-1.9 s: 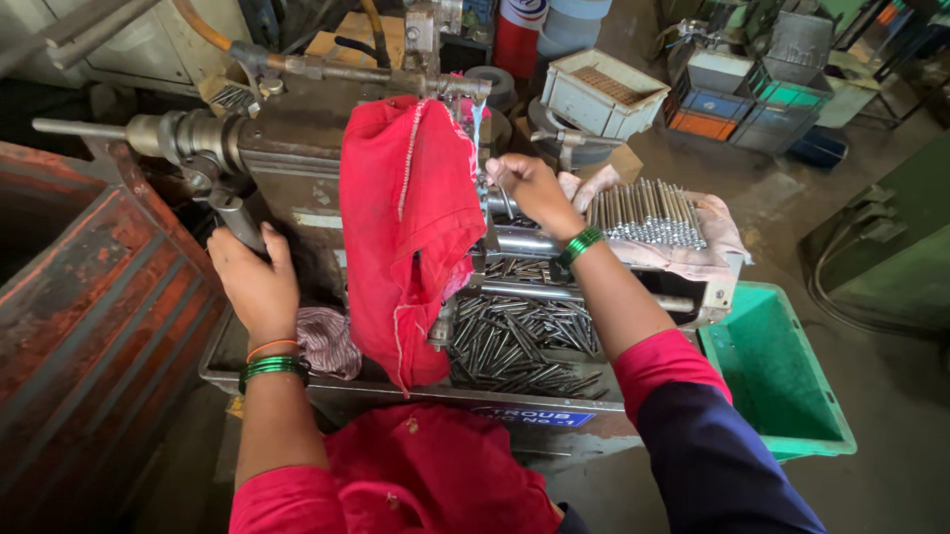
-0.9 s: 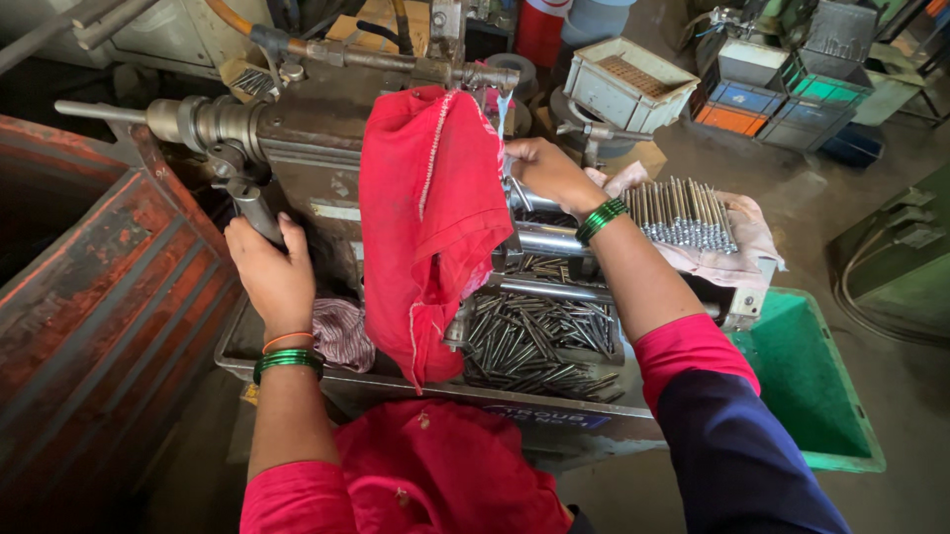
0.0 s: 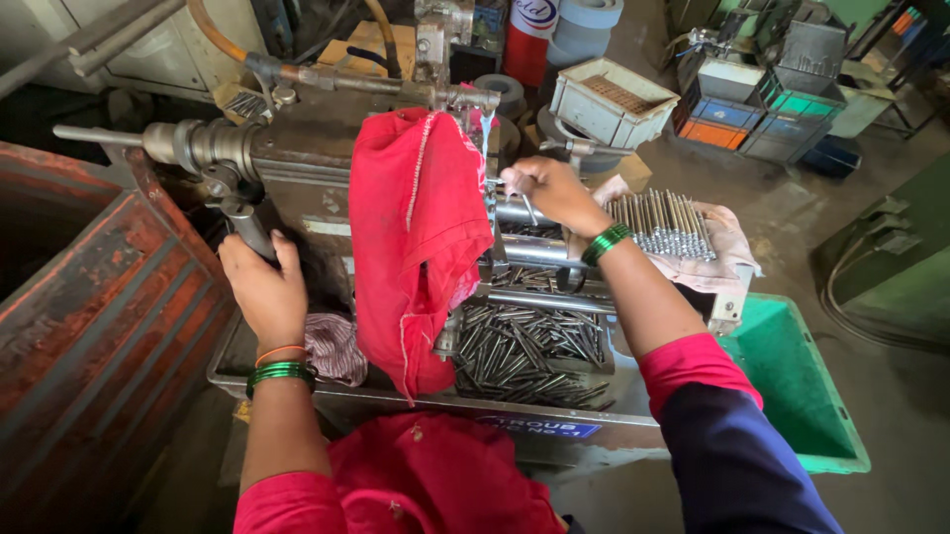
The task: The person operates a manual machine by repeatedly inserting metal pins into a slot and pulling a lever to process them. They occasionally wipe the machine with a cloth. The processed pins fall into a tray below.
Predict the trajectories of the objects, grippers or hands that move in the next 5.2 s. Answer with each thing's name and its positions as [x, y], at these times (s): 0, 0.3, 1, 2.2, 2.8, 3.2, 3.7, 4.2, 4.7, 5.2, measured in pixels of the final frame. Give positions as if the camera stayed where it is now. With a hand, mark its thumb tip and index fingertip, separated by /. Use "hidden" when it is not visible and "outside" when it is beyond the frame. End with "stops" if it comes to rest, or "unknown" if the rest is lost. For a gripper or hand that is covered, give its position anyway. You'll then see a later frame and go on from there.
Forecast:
steel pin: [530, 209] [527, 212] [498, 182] [500, 182] hidden hidden hidden hidden hidden hidden
right hand: [506, 177]/[509, 187] [497, 184]/[507, 190] [526, 192]/[512, 189] [525, 179]/[505, 170] [519, 183]/[481, 170] [526, 184]/[487, 174] stops

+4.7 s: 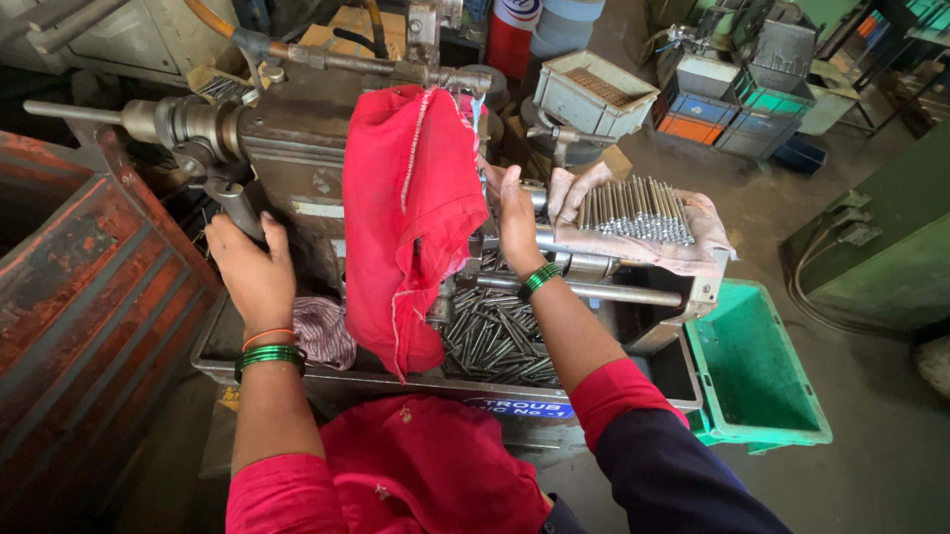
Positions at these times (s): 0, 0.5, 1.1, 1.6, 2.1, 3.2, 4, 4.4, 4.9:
metal lever handle: [240, 211] [239, 210] [229, 214] [221, 218] [215, 213] [218, 214] [221, 215] stops
steel pin: hidden hidden hidden hidden hidden [688, 166] [497, 179] [504, 178] [495, 181]
left hand: [269, 217]/[238, 218] [267, 216]/[238, 219] [259, 220]/[232, 225] [249, 229]/[220, 223] [244, 236]/[221, 231] [247, 227]/[220, 223] [250, 225]/[224, 227] [252, 221]/[223, 222] [256, 218]/[228, 223]
right hand: [517, 168]/[474, 162] [517, 168]/[473, 159] [519, 232]/[494, 226] [583, 232]/[579, 233] [673, 186]/[674, 196] [687, 164]/[686, 156] [496, 160]/[484, 155] [494, 159]/[485, 153] [484, 165]/[477, 166]

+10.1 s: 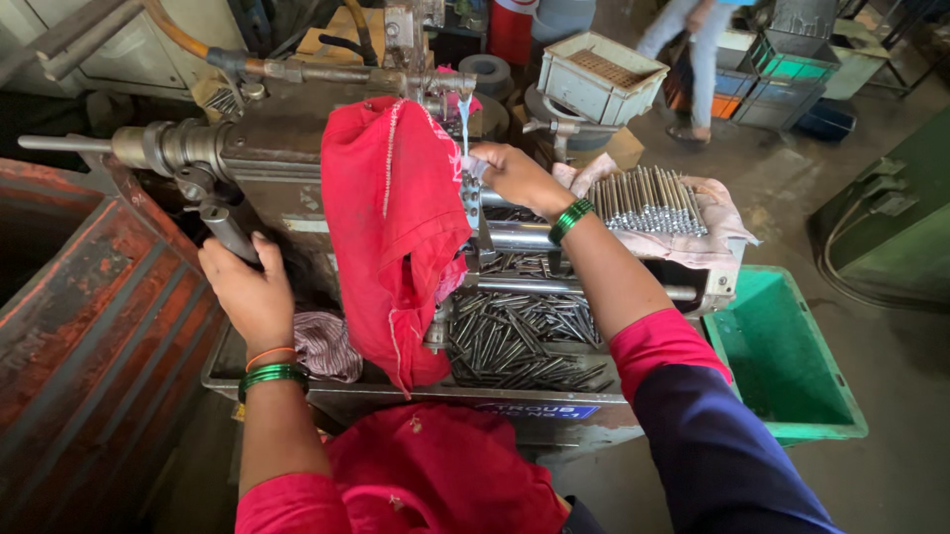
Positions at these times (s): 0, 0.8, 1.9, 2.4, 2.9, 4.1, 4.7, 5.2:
right hand: [475, 171]/[463, 168] [518, 157]/[503, 155] [504, 165]/[467, 158] [504, 171]/[475, 168] stops

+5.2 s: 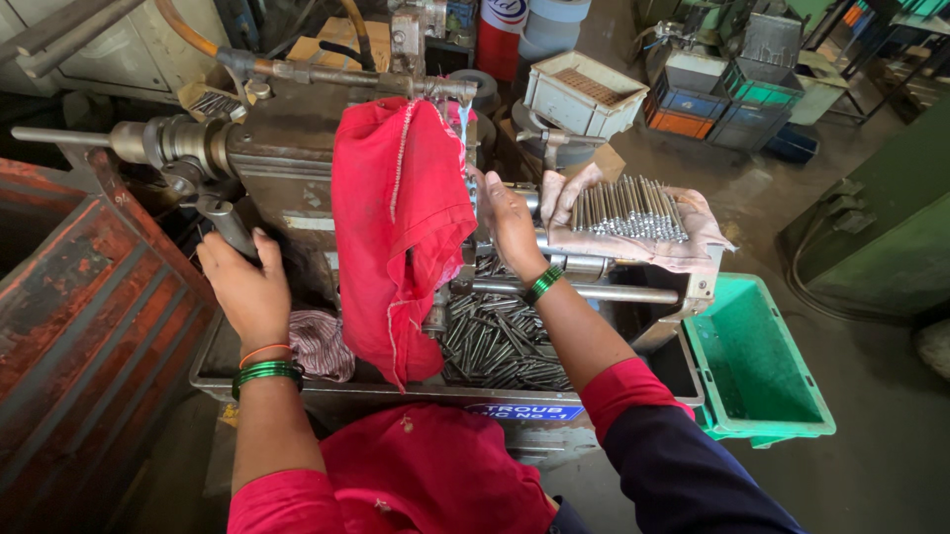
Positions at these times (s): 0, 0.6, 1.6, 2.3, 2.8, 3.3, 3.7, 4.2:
metal lever handle: [230, 227] [229, 227] [214, 233] [197, 237] [196, 237] [208, 232] stops
steel pin: hidden hidden hidden hidden hidden [684, 230] [584, 338] hidden
left hand: [261, 233]/[229, 236] [261, 233]/[230, 236] [246, 240]/[210, 240] [230, 248]/[206, 243] [229, 253]/[201, 242] [240, 241]/[207, 241] [238, 247]/[202, 240] [236, 244]/[199, 239]
right hand: [495, 177]/[465, 172] [495, 178]/[465, 172] [550, 302]/[538, 292] [671, 199]/[672, 198] [665, 200]/[670, 201] [692, 199]/[697, 199] [588, 324]/[583, 323] [529, 359]/[530, 355]

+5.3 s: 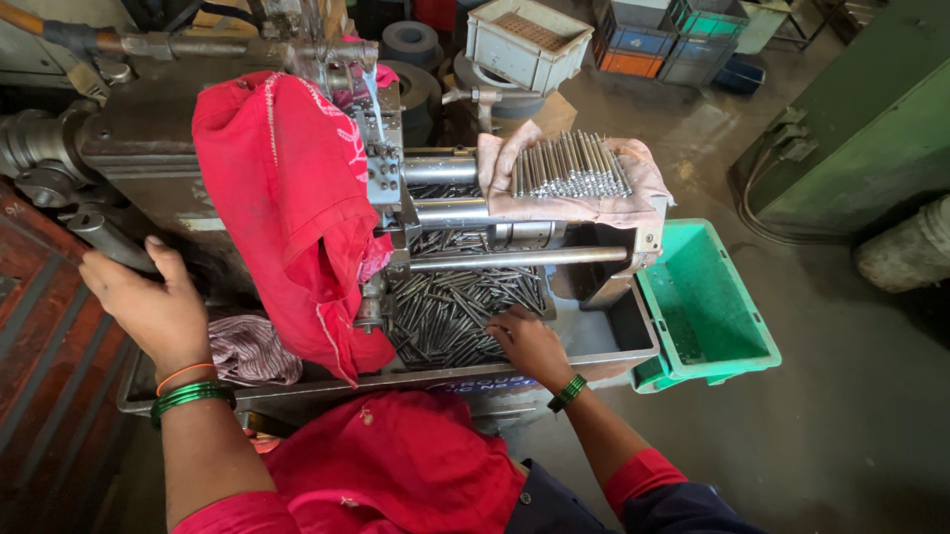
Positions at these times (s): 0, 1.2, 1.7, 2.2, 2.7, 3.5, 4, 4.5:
right hand: [489, 330]/[491, 327] [489, 329]/[491, 327] [489, 329]/[491, 327] [489, 329]/[490, 326] [490, 330]/[491, 326] [490, 330]/[491, 325] [491, 329]/[492, 324] [482, 296]/[482, 290]

